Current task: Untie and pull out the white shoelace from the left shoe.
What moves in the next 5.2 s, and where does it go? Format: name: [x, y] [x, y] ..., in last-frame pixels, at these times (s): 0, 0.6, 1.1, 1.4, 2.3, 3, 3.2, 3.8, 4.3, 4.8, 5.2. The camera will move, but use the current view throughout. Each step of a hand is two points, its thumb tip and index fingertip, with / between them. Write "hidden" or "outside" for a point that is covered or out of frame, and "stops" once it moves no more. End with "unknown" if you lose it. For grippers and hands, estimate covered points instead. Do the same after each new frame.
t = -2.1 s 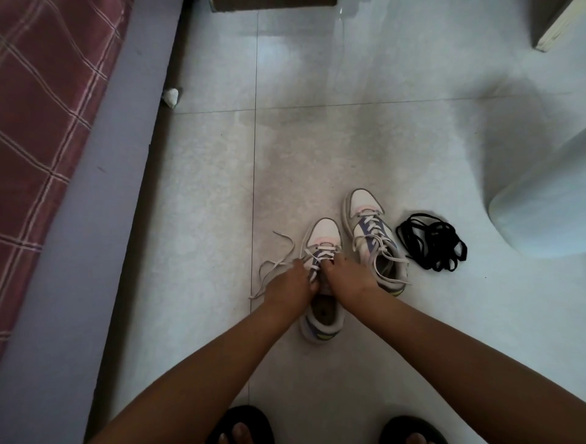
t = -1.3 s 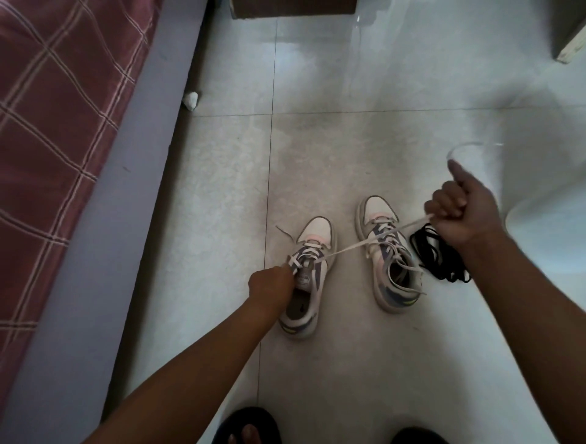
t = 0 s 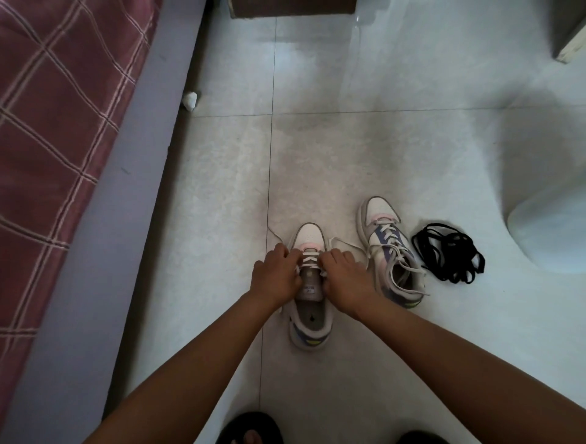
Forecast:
white and purple sneaker: [310, 284] [311, 285] [318, 293] [326, 292] [333, 296] [334, 296] [333, 297] [309, 279] stops
white shoelace: [310, 258] [314, 258] [304, 270] [317, 267] [306, 273] [323, 271] [323, 271] [321, 280] [319, 271] [325, 270] [324, 268]
left hand: [302, 270]/[301, 253] [304, 260]/[301, 259] [289, 265]/[279, 270] [299, 264]/[306, 268] [230, 266]/[225, 269] [333, 302]/[320, 288] [324, 298]/[314, 287] [279, 269]/[283, 253] [299, 290]/[297, 274] stops
right hand: [324, 275]/[319, 260] [313, 273]/[324, 256] [328, 286]/[332, 278] [338, 287]/[343, 278] [347, 289]/[352, 280] [339, 268]/[346, 269] [337, 273]/[341, 272] [337, 267]/[341, 261] [320, 275]/[325, 284] [328, 271]/[330, 292] [318, 277]/[327, 280]

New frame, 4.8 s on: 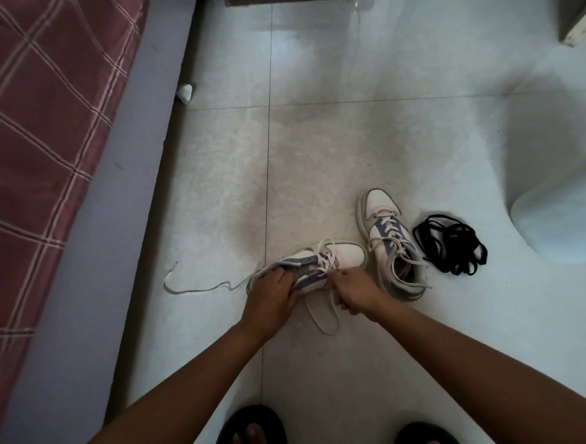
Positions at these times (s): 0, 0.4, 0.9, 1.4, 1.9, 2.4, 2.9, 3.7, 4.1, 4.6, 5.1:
white and purple sneaker: [306, 271] [306, 271] [305, 268] [304, 268] [305, 268] [304, 268] [304, 268] [304, 267] [332, 293] stops
white shoelace: [325, 264] [324, 261] [319, 250] [322, 254] [325, 262] [318, 251] [324, 259] [330, 265] [324, 263] [326, 269] [328, 270]
left hand: [301, 285]/[298, 269] [300, 284]/[298, 270] [302, 283]/[300, 268] [300, 283]/[297, 269] [300, 280]/[296, 266] [301, 280]/[298, 266] [301, 282]/[297, 267] [300, 277]/[295, 264] [340, 298]/[334, 286] [315, 286]/[316, 272] [319, 285]/[324, 283]
right hand: [329, 265]/[330, 286] [318, 271]/[327, 274] [326, 201]/[313, 200] [323, 268]/[325, 282] [368, 302]/[368, 299] [324, 285]/[325, 264] [345, 258]/[351, 252] [368, 349]/[359, 337] [330, 271]/[342, 272] [348, 277]/[347, 263] [344, 282]/[340, 281]

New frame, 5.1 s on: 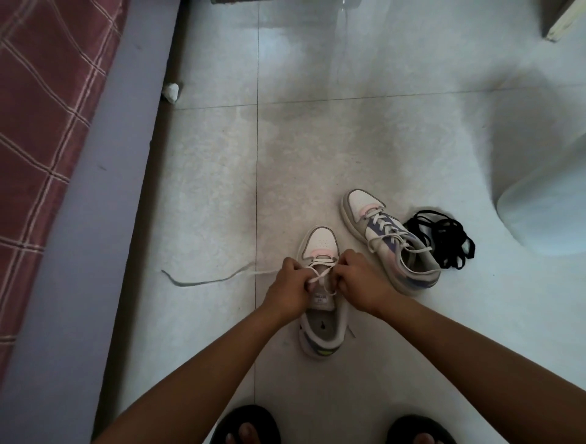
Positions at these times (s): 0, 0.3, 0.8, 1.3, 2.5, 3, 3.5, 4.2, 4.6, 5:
white shoelace: [319, 268] [302, 260] [288, 271] [341, 260] [304, 267] [294, 260] [293, 260] [247, 274] [319, 262] [323, 259]
left hand: [309, 283]/[314, 281] [283, 252]/[277, 263] [240, 268]/[231, 271] [318, 285]/[308, 270] [268, 249]/[267, 234] [219, 237]/[215, 246] [206, 239]/[194, 247] [332, 252]/[336, 246] [300, 255]/[313, 261] [321, 249]/[326, 234]
right hand: [334, 279]/[330, 279] [335, 279]/[335, 269] [330, 291]/[337, 285] [415, 242]/[412, 245] [335, 280]/[339, 272] [338, 279]/[343, 271] [339, 279]/[343, 272] [334, 280]/[340, 270] [338, 289]/[344, 281] [337, 288]/[341, 279]

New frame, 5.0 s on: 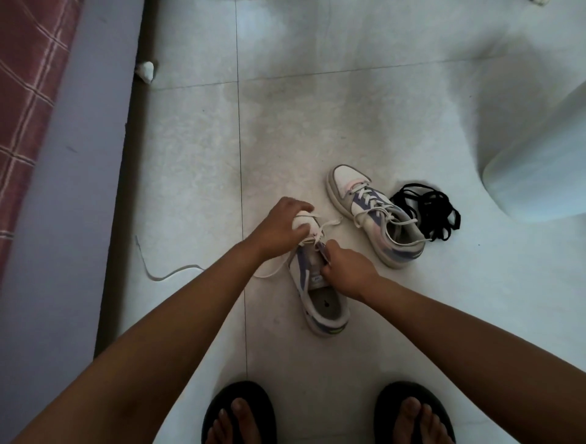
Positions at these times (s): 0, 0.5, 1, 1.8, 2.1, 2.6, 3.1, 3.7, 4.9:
white and purple sneaker: [316, 273] [316, 273] [312, 278] [313, 278] [312, 279] [299, 267] [300, 267] [302, 268] [306, 272]
white shoelace: [309, 236] [307, 238] [295, 243] [310, 237] [314, 250] [278, 242] [279, 244] [275, 246] [257, 218]
left hand: [306, 226]/[311, 211] [299, 222]/[297, 218] [281, 226]/[287, 210] [305, 239]/[303, 235] [307, 238]/[303, 235] [245, 203]/[243, 208] [282, 229]/[297, 222] [285, 214]/[292, 214] [189, 152]/[192, 159]
right hand: [324, 264]/[329, 255] [323, 264]/[327, 253] [309, 250]/[321, 237] [320, 217]/[320, 208] [358, 220]/[354, 211] [320, 266]/[333, 260] [320, 267]/[329, 263] [322, 268]/[329, 263] [325, 272]/[333, 273]

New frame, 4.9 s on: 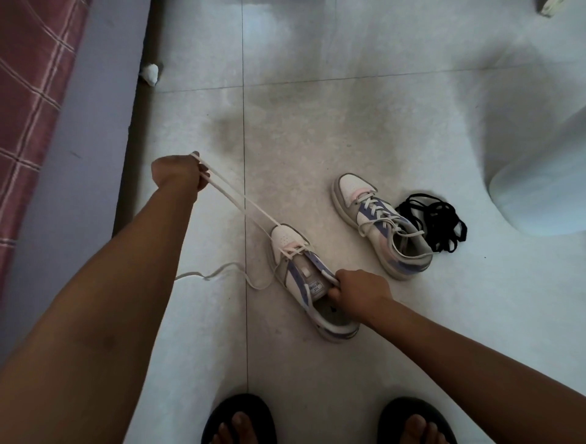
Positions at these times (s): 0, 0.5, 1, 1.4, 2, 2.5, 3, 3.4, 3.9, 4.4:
white and purple sneaker: [310, 282] [312, 280] [312, 280] [305, 286] [306, 288] [327, 294] [346, 307] stops
white shoelace: [261, 226] [256, 257] [261, 260] [303, 251] [278, 222] [293, 219] [263, 245] [264, 240] [270, 240] [287, 222]
left hand: [193, 158]/[196, 165] [244, 229]/[233, 245] [319, 293]/[297, 287] [305, 281]/[280, 272] [301, 245]/[306, 234] [256, 182]/[261, 158] [188, 183]/[181, 164] [304, 265]/[312, 249] [308, 259]/[311, 255] [246, 188]/[252, 184]
right hand: [330, 283]/[338, 284] [325, 279]/[341, 275] [305, 233]/[304, 233] [379, 186]/[377, 187] [312, 295]/[328, 283] [338, 300]/[347, 283] [353, 307]/[358, 294] [353, 307]/[359, 293] [353, 307]/[358, 292] [352, 310]/[358, 298]

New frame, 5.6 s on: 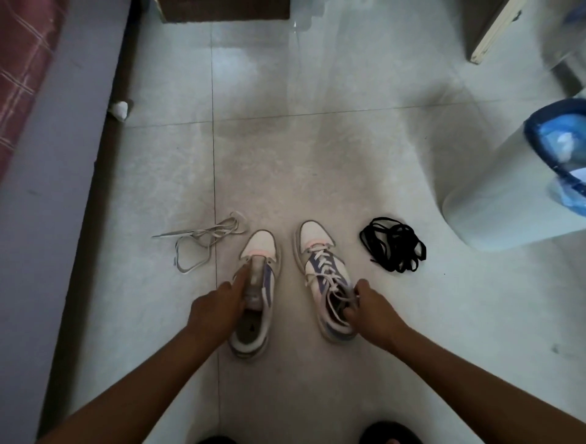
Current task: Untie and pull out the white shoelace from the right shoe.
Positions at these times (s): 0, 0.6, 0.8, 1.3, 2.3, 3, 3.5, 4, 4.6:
white and purple sneaker: [255, 292] [238, 294] stops
white and purple sneaker: [326, 279] [309, 294] [309, 294] [294, 300] stops
white shoelace: [326, 272] [313, 288] [313, 283] [304, 289] [310, 266] [301, 269] [297, 277] [298, 280] [295, 275]
left hand: [244, 293]/[246, 257] [311, 314]/[299, 296] [308, 306]/[301, 292] [293, 288]/[292, 302] [311, 263]/[314, 275] [286, 304]/[286, 286] [307, 305]/[302, 307] [251, 257]/[249, 245] [289, 303]/[287, 284]
right hand: [343, 310]/[352, 300] [328, 271]/[322, 289] [324, 280]/[313, 296] [330, 293]/[321, 295] [300, 315]/[312, 273] [303, 275]/[311, 265] [293, 303]/[298, 287] [358, 253]/[349, 258] [297, 308]/[308, 292]

